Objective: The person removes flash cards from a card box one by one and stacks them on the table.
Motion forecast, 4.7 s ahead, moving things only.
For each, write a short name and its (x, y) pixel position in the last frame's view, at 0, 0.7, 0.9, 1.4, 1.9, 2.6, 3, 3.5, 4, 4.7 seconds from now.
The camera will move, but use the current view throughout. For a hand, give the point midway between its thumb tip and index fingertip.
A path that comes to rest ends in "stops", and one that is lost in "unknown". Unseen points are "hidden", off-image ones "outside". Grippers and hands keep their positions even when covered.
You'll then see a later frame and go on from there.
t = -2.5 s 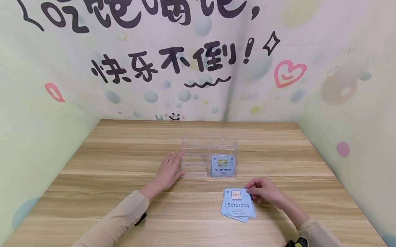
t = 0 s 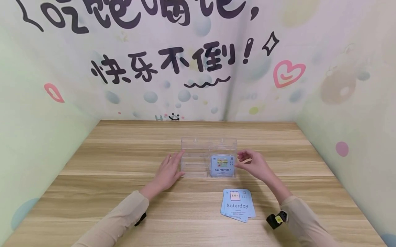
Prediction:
blue "summer" flash card: (223, 167) (222, 167) (223, 167) (223, 167) (225, 165) (225, 160) (226, 159) (227, 160) (232, 168) (237, 184)
right hand: (235, 159) (230, 158) (230, 157) (230, 159) (233, 157) (235, 151) (237, 150) (239, 151) (243, 157) (246, 172)

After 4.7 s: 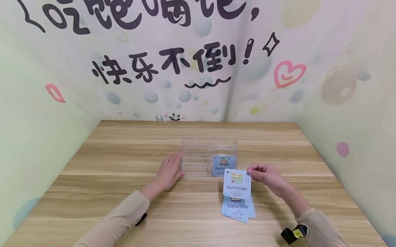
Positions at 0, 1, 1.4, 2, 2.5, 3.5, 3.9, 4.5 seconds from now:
blue "summer" flash card: (237, 185) (238, 202) stops
right hand: (246, 173) (245, 188) (244, 189) (245, 189) (247, 186) (243, 170) (237, 164) (236, 159)

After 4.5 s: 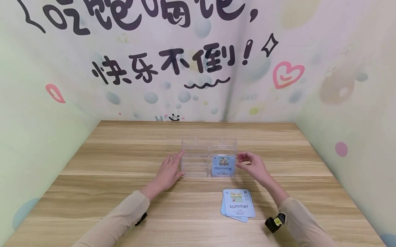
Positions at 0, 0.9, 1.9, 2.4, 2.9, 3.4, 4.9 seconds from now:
blue "morning" flash card: (223, 166) (221, 167) (224, 163) (225, 162) (226, 164) (228, 168) (237, 195)
right hand: (235, 159) (231, 161) (235, 156) (236, 155) (238, 156) (240, 161) (246, 185)

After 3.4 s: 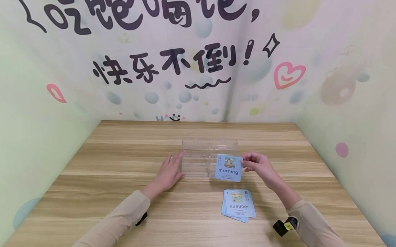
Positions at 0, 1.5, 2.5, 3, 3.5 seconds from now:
blue "morning" flash card: (229, 168) (238, 196) (240, 202) stops
right hand: (240, 161) (247, 186) (246, 191) stops

